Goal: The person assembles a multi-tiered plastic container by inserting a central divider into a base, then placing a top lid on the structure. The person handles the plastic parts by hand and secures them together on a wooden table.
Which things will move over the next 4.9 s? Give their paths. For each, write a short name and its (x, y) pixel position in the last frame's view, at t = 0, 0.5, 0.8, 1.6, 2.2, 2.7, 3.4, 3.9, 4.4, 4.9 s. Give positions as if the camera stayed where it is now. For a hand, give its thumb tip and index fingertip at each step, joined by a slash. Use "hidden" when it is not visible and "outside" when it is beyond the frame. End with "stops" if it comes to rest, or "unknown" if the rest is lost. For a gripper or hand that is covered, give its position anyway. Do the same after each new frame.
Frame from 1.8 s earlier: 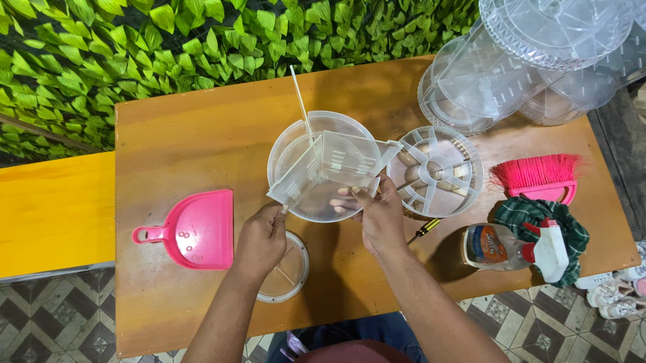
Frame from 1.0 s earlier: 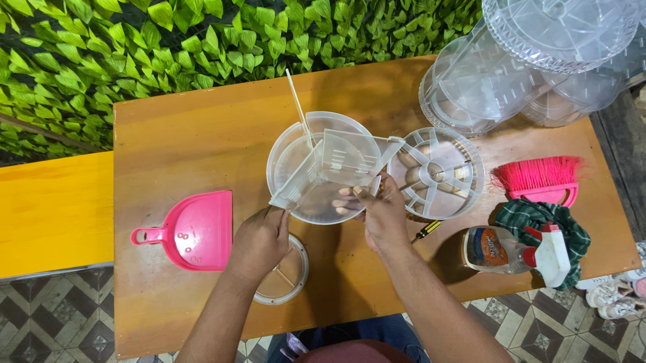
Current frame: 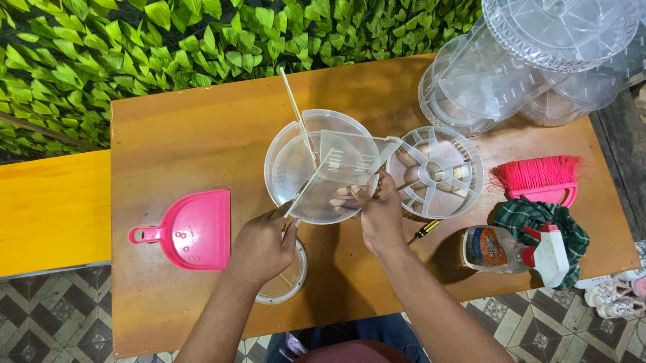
left hand: (297, 222)/(293, 209) (298, 223)/(294, 216) (308, 230)/(304, 213) (313, 231)/(304, 214) (293, 207)/(304, 201) (307, 194)/(304, 177) (307, 190)/(309, 180) (308, 186)/(306, 178) (307, 180)/(306, 176) (311, 181)/(314, 178)
right hand: (352, 184)/(360, 173) (356, 183)/(361, 169) (362, 185)/(367, 171) (361, 175)/(368, 158) (360, 177)/(368, 159) (359, 178)/(366, 162) stops

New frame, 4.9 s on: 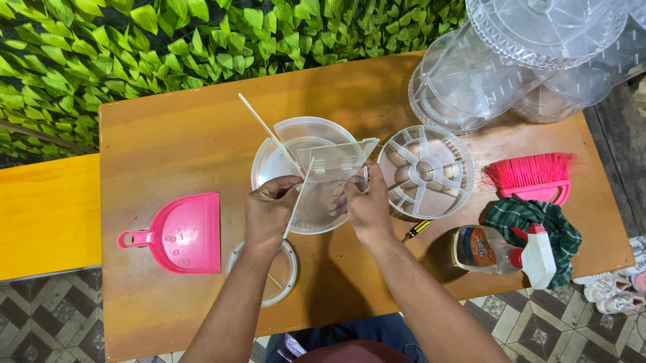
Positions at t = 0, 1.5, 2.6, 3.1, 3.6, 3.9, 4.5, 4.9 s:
left hand: (300, 185)/(304, 182) (296, 196)/(299, 193) (296, 194)/(298, 195) (270, 205)/(275, 202) (282, 202)/(290, 204) (274, 200)/(273, 197) (264, 209)/(245, 191) (295, 230)/(281, 208)
right hand: (347, 183)/(353, 165) (346, 186)/(353, 167) (345, 184)/(351, 161) (352, 174)/(353, 156) (346, 182)/(347, 168) (349, 182)/(349, 170) (352, 180)/(360, 150) (353, 178)/(362, 147)

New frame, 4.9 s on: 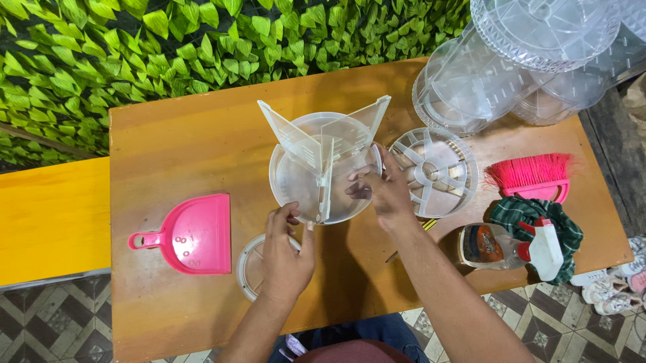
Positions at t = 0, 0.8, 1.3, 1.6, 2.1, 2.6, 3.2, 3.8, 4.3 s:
left hand: (309, 225)/(295, 204) (274, 204)/(281, 201) (285, 211)/(294, 214) (293, 214)/(301, 214) (205, 254)/(196, 250) (200, 255)/(198, 255) (199, 261)/(191, 257) (191, 265)/(189, 260) (233, 255)/(230, 246)
right hand: (363, 175)/(371, 145) (368, 172)/(370, 154) (391, 193)/(374, 187) (376, 213)/(361, 216) (360, 222)/(354, 220) (366, 215)/(361, 208) (361, 217)/(359, 215) (381, 196)/(377, 189) (352, 229)/(353, 220)

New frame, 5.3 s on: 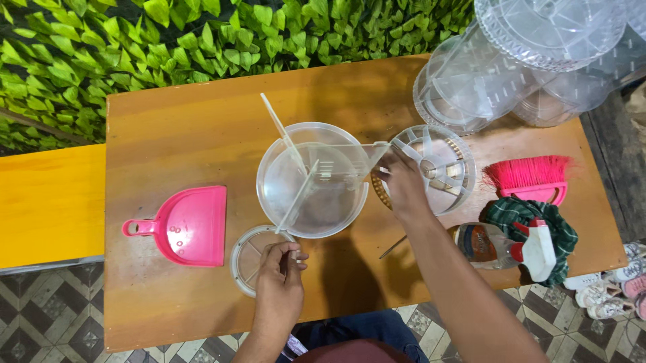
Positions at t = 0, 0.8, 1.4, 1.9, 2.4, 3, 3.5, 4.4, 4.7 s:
left hand: (292, 253)/(297, 247) (284, 231)/(287, 227) (278, 214)/(277, 208) (318, 237)/(325, 233) (320, 230)/(324, 225) (340, 226)/(341, 221) (329, 235)/(340, 224) (322, 221)/(337, 217) (322, 220)/(339, 220)
right hand: (390, 153)/(376, 148) (371, 174)/(365, 185) (370, 205)/(354, 212) (371, 214)/(359, 205) (362, 215)/(350, 218) (344, 233)/(340, 221) (348, 229)/(345, 225) (356, 213)/(355, 205) (343, 204)/(343, 196)

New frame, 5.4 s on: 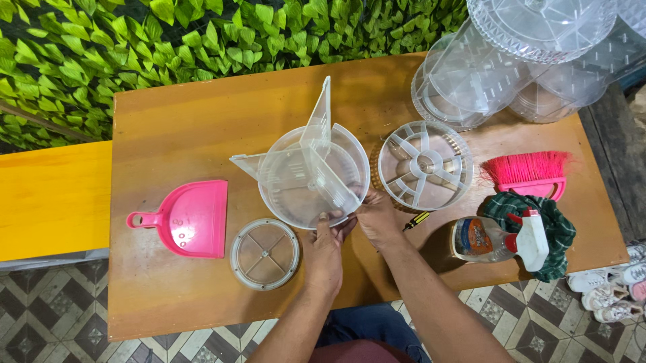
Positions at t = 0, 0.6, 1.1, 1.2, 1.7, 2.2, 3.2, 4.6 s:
left hand: (322, 213)/(338, 216) (317, 213)/(332, 217) (317, 210)/(331, 213) (315, 211)/(330, 210) (314, 209)/(328, 211) (306, 209)/(297, 199) (333, 217)/(262, 205) (327, 205)/(260, 193)
right hand: (338, 203)/(337, 197) (338, 201)/(337, 194) (339, 199)/(336, 195) (336, 200)/(334, 196) (344, 199)/(341, 193) (333, 211)/(327, 206) (333, 214)/(327, 207) (323, 200)/(322, 190)

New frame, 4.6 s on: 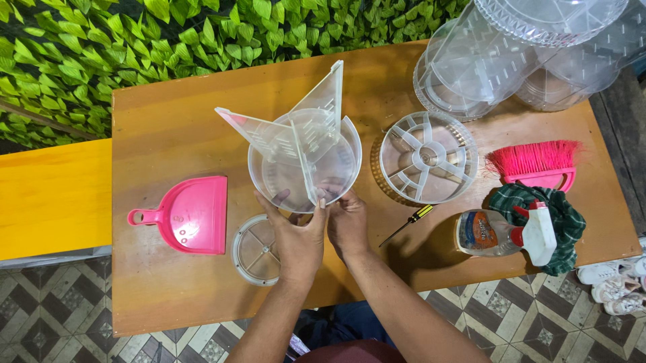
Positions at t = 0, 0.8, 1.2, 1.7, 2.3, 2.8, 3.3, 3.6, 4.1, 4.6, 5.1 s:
left hand: (324, 202)/(257, 191) (324, 203)/(256, 191) (325, 205)/(253, 186) (313, 209)/(258, 191) (303, 243)/(306, 238) (316, 238)/(317, 239) (188, 227)/(188, 226) (187, 231)/(184, 233) (196, 227)/(186, 227) (248, 204)/(247, 206) (255, 204)/(258, 207)
right hand: (321, 197)/(320, 187) (325, 202)/(321, 196) (367, 186)/(362, 183) (367, 170)/(358, 176) (326, 236)/(325, 232) (324, 236)/(321, 233) (410, 197)/(412, 192) (419, 195)/(423, 188) (434, 184)/(456, 184) (444, 191)/(480, 180) (456, 183)/(468, 185)

